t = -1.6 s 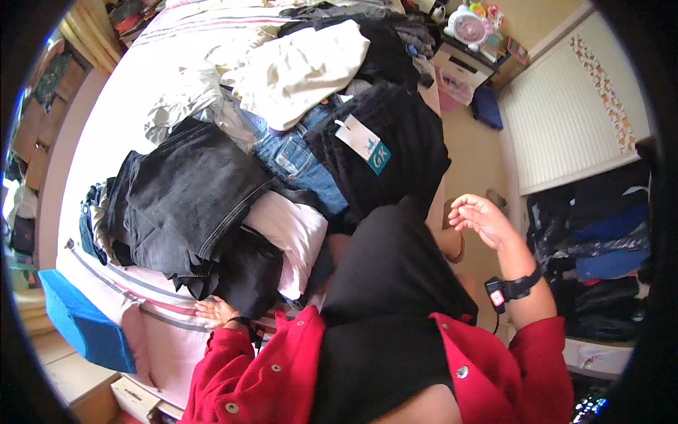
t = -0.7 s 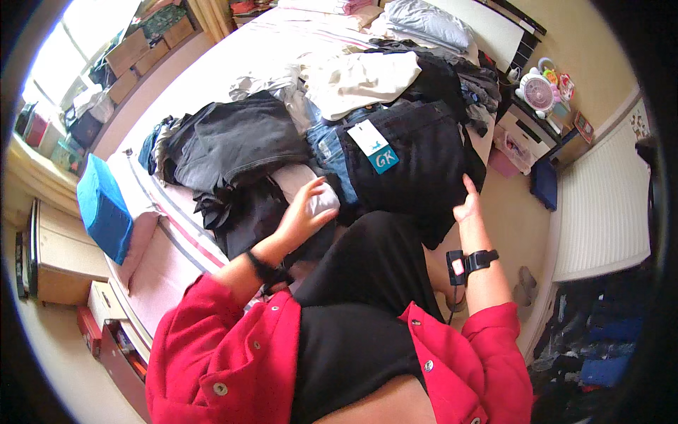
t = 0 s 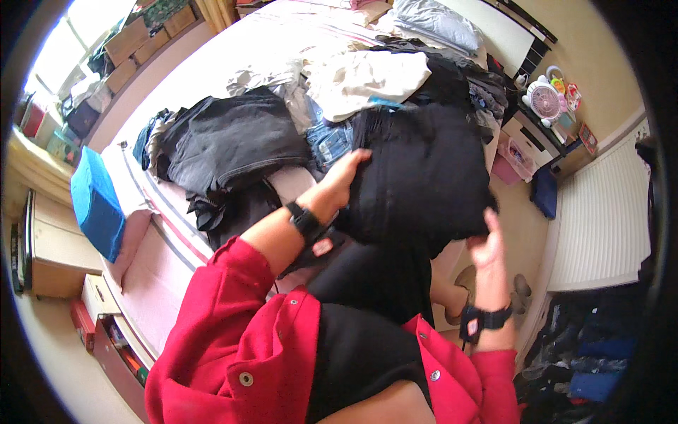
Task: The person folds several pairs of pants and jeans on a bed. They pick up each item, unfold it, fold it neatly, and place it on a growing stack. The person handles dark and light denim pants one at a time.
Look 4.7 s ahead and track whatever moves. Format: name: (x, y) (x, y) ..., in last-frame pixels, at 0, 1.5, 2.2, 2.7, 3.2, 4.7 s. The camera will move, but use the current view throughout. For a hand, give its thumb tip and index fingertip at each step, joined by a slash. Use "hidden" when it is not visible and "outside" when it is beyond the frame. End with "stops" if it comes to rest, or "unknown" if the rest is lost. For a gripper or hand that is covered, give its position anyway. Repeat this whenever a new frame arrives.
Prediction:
black folded pants with paper tag: (418, 175) (173, 269) (158, 278) stops
dark gray jeans with belt loops: (231, 138) (231, 138) (231, 138) (231, 138) (231, 138) (384, 176)
left hand: (371, 155)/(380, 162) (159, 294)/(156, 292) (186, 281)/(169, 273) (175, 259)/(164, 249) (151, 269)/(138, 271) (340, 162)/(324, 156)
right hand: (488, 209)/(480, 199) (315, 234)/(312, 218) (316, 230)/(311, 219) (322, 231)/(319, 221) (325, 234)/(321, 225) (433, 211)/(439, 188)

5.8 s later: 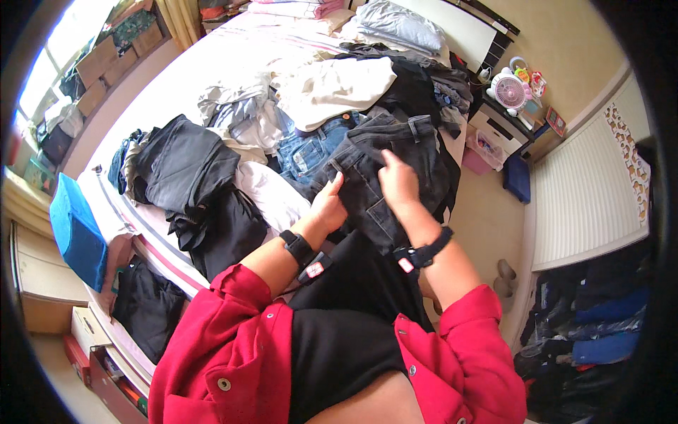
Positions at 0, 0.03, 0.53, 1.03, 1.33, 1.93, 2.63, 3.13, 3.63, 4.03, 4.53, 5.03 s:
dark gray jeans with belt loops: (383, 178) (384, 178) (389, 181) (385, 181) (409, 190) (391, 179) (381, 191) (372, 199) (359, 218) (356, 223) stops
left hand: (340, 172)/(358, 174) (339, 172)/(357, 174) (358, 171)/(363, 169) (413, 208)/(429, 194) (371, 168)/(351, 151) (338, 152)/(371, 151) (342, 181)/(346, 181) (329, 195)/(338, 201) (312, 204)/(314, 198) (308, 206)/(294, 192) (307, 195)/(303, 191) (307, 196)/(308, 194)
right hand: (382, 172)/(387, 150) (393, 168)/(396, 150) (430, 202)/(437, 176) (432, 195)/(436, 181) (472, 228)/(478, 214) (381, 233)/(383, 200) (421, 215)/(418, 199) (436, 193)/(420, 198) (416, 224)/(418, 202) (418, 227)/(421, 219) (413, 227)/(414, 217) (420, 220)/(422, 212)

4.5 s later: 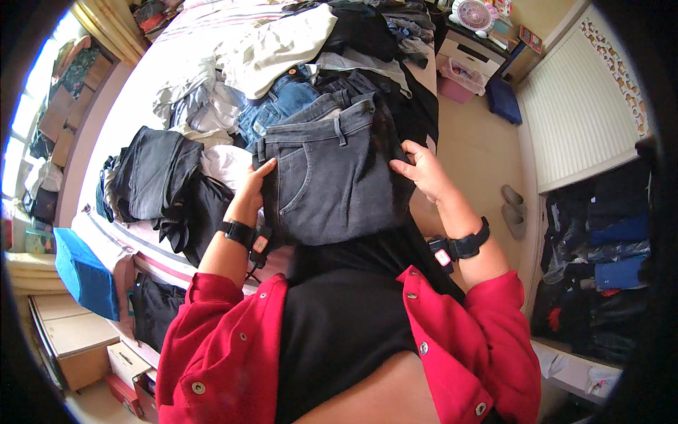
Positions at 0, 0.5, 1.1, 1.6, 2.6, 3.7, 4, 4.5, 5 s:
dark gray jeans with belt loops: (334, 175) (334, 179) (333, 180) (335, 177) (330, 184) (142, 335) (134, 340) (140, 319) (140, 319)
left hand: (275, 161)/(272, 158) (276, 162)/(277, 160) (272, 157)/(283, 158) (276, 165)/(283, 159) (244, 199)/(248, 179) (163, 343)/(170, 343) (151, 347)/(148, 343) (149, 341)/(142, 348) (159, 193)/(165, 200)
right hand: (390, 165)/(390, 154) (398, 156)/(399, 148) (370, 163)/(386, 132) (358, 142)/(365, 124) (359, 150)/(358, 125) (302, 185)/(301, 176) (304, 187)/(303, 176) (303, 191)/(301, 181) (305, 190)/(300, 180)

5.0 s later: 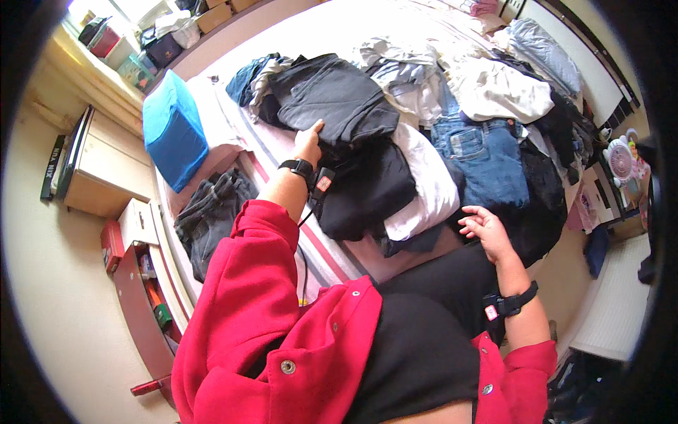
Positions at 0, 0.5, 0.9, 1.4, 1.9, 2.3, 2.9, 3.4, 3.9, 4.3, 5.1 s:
gray elastic-waist denim pants: (335, 104) (349, 69) (491, 149) (495, 186) (512, 190) (515, 190) (522, 184) (502, 188) (528, 172) (533, 147) (497, 178)
left hand: (322, 120)/(317, 130) (374, 38)/(367, 39) (576, 177)/(565, 179) (418, 165)/(397, 154) (460, 245)/(480, 240) (463, 248)/(482, 244) (445, 155)/(473, 171) (437, 171)/(445, 181) (497, 110)/(504, 120) (532, 55)/(536, 63) (411, 155)/(406, 143)
right hand: (466, 221)/(463, 210) (475, 211)/(477, 190) (533, 214)/(526, 195) (557, 220)/(548, 208) (586, 233)/(594, 225) (489, 204)/(497, 181) (545, 223)/(535, 188) (488, 271)/(483, 245) (502, 276)/(499, 251) (536, 215)/(552, 199) (558, 221)/(553, 219)

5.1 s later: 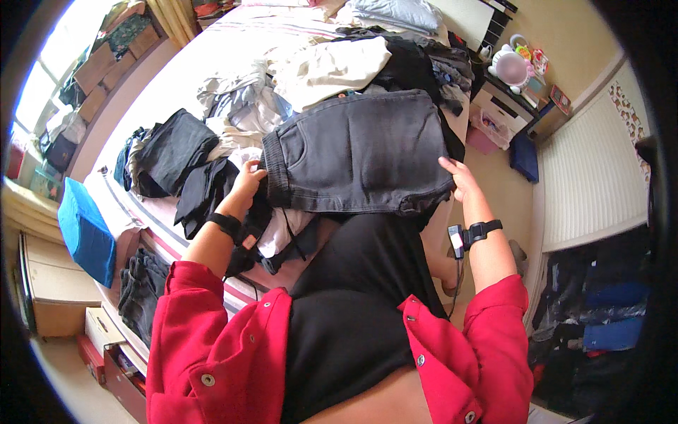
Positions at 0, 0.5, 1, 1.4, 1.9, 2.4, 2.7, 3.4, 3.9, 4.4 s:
gray elastic-waist denim pants: (360, 152) (458, 122) (469, 88) (361, 146) (372, 156) (375, 155) (376, 155) (372, 155) (374, 126) (341, 157)
left hand: (266, 172)/(261, 163) (285, 174)/(286, 165) (297, 149)/(316, 151) (275, 165)/(278, 160) (308, 184)/(317, 156) (287, 163)/(299, 142) (281, 170)/(289, 146) (361, 221)/(374, 216) (391, 198)/(400, 162) (279, 146)/(272, 131)
right hand: (442, 160)/(439, 160) (556, 53)/(536, 51) outside (296, 218)/(289, 207) (445, 184)/(445, 185) (450, 186)/(455, 179) (450, 190)/(457, 184) (446, 183)/(451, 195) (443, 82)/(457, 104) (396, 154)/(406, 164)

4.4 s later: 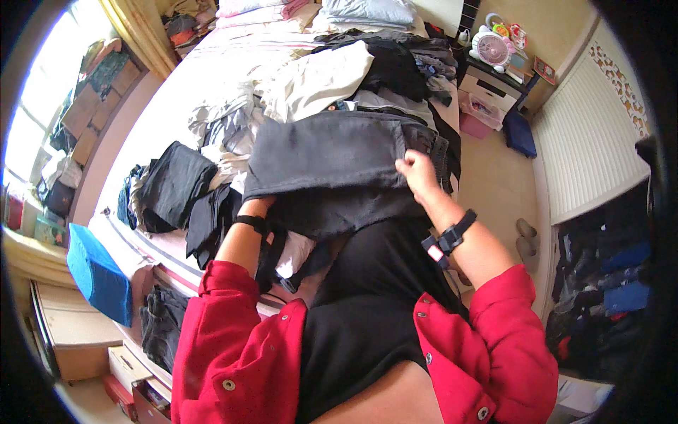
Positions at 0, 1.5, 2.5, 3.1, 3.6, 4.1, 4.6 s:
gray elastic-waist denim pants: (341, 167) (348, 170) (386, 150) (400, 172) (410, 175) (370, 159) (362, 161)
left hand: (278, 165)/(269, 151) (265, 210)/(268, 213) (364, 120)/(358, 98) (365, 142)/(370, 147) (388, 151)/(381, 147) (328, 135)/(323, 129) (344, 170)/(337, 144)
right hand: (394, 157)/(406, 164) (370, 178)/(379, 146) (341, 180)/(348, 148) (387, 204)/(393, 174) (398, 203)/(399, 176) (438, 191)/(434, 181) (385, 177)/(393, 144)

